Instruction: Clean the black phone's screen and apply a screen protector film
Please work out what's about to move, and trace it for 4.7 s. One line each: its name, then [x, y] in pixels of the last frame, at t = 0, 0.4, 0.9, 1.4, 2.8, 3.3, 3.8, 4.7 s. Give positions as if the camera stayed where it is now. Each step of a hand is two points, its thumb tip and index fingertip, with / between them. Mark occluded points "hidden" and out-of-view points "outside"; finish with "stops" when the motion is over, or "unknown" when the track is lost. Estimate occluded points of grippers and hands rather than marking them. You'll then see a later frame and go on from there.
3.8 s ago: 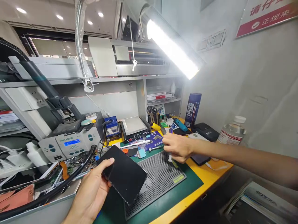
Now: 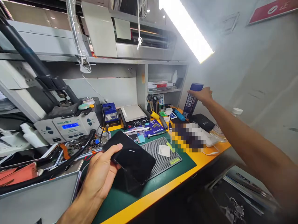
black phone: [130, 157] [135, 164] [139, 166] [141, 166] [141, 174] [140, 176] [147, 183] [147, 183]
yellow squeeze bottle: [155, 115] [155, 115] [155, 115] [154, 115] [164, 114] [164, 114] [163, 115] [191, 120]
left hand: [122, 146]/[119, 143] [130, 149]/[129, 149] [132, 152]/[132, 149] [128, 147]/[131, 145] [111, 150]/[122, 159] [110, 151]/[115, 161] [113, 150]/[110, 158] [166, 145]/[163, 148]
right hand: [192, 89]/[200, 86] [140, 166]/[143, 132] [170, 116]/[171, 114] [153, 115]/[156, 112] [163, 112]/[166, 116] [164, 114]/[167, 117] [163, 114]/[166, 117] [189, 119]/[187, 116]

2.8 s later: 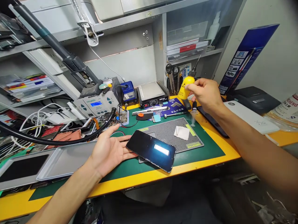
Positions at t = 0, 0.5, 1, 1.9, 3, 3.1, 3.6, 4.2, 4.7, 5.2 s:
black phone: [151, 151] [152, 150] [143, 171] stops
yellow squeeze bottle: [186, 88] [186, 88] [185, 89] [233, 91] [203, 144] [202, 144] [201, 148] [202, 149] [204, 144] [201, 145]
white cleaning wipe: [182, 133] [182, 133] [182, 133] [185, 133] [158, 147] [157, 147] [156, 149] [156, 149] [159, 144] [158, 144]
left hand: [123, 125]/[136, 134] [124, 127]/[129, 136] [126, 125]/[126, 132] [185, 127]/[180, 129] [155, 142]/[159, 141] [153, 142]/[157, 141] [152, 143]/[157, 143] [153, 143]/[159, 143] [157, 139]/[162, 139] [157, 139]/[161, 139]
right hand: [185, 87]/[190, 91] [186, 88]/[191, 92] [185, 88]/[189, 92] [226, 92]/[223, 88] [195, 153]/[189, 136] [195, 154]/[188, 137] [194, 158]/[187, 141] [195, 159]/[187, 139] [197, 152]/[189, 135] [195, 153]/[187, 135]

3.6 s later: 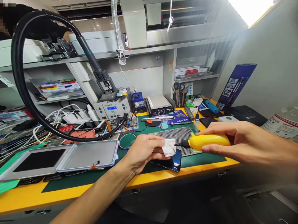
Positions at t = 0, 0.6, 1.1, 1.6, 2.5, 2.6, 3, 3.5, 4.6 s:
yellow squeeze bottle: [209, 142] [209, 144] [210, 142] [208, 142] [221, 114] [223, 111] [205, 106] [198, 107] [197, 108]
white cleaning wipe: [169, 147] [170, 147] [172, 143] [171, 143] [149, 135] [147, 134] [144, 134] [150, 134] [209, 161]
left hand: [167, 142]/[170, 142] [168, 142]/[172, 142] [170, 138]/[174, 139] [170, 139]/[174, 139] [149, 129]/[149, 129] [148, 129]/[147, 129] [146, 127]/[142, 128] [149, 129]/[151, 129] [138, 146]/[132, 141]
right hand: [204, 151]/[196, 141] [204, 151]/[195, 140] [205, 147]/[196, 138] [204, 146]/[195, 137] [216, 114]/[212, 109] [216, 110]/[215, 106] [205, 99]/[207, 99] [192, 103]/[194, 103] [208, 150]/[200, 154]

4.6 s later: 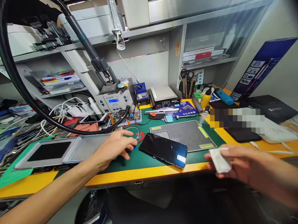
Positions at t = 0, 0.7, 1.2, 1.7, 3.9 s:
black phone: [163, 150] [165, 149] [165, 147] [165, 148] [176, 153]
yellow squeeze bottle: [205, 100] [205, 100] [205, 100] [205, 100] [218, 127]
white cleaning wipe: [220, 160] [212, 170] [215, 169] [207, 161] [166, 138]
left hand: [140, 141]/[135, 136] [147, 133]/[142, 137] [154, 132]/[144, 136] [153, 130]/[142, 133] [165, 134]/[164, 136]
right hand: [219, 148]/[208, 152] [208, 157]/[198, 159] [209, 155]/[203, 160] [206, 153]/[196, 158] [209, 138]/[203, 125]

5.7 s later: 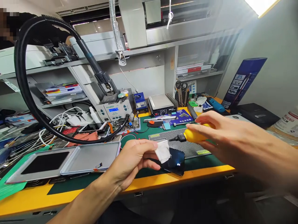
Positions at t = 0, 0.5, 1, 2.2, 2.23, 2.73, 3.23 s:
black phone: [172, 162] [172, 162] [172, 162] [172, 162] [172, 162] [167, 152] [169, 149]
yellow squeeze bottle: hidden [204, 103] [201, 108] stops
white cleaning wipe: [163, 151] [164, 147] [166, 146] [207, 199] [206, 198] [203, 190] [207, 192]
left hand: [160, 146]/[164, 151] [163, 138]/[164, 147] [165, 139]/[167, 144] [155, 129]/[150, 135] [155, 129]/[150, 135] [146, 136]/[145, 138] [155, 140]/[143, 138]

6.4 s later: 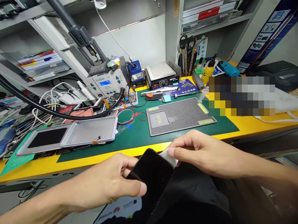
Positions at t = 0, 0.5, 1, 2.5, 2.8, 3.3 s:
black phone: [148, 185] [146, 181] [145, 176] [149, 138] [149, 130] [151, 121]
white cleaning wipe: [169, 157] [167, 152] [164, 150] [169, 122] [169, 119] [173, 120]
left hand: [148, 194]/[152, 191] [148, 187]/[149, 187] [149, 179]/[154, 171] [163, 123]/[159, 118] [162, 116]/[161, 111] [162, 106]/[157, 106]
right hand: [168, 154]/[172, 168] [164, 143]/[190, 148] [159, 146]/[163, 154] [165, 108]/[162, 119] [164, 106]/[161, 115] [165, 107]/[165, 118]

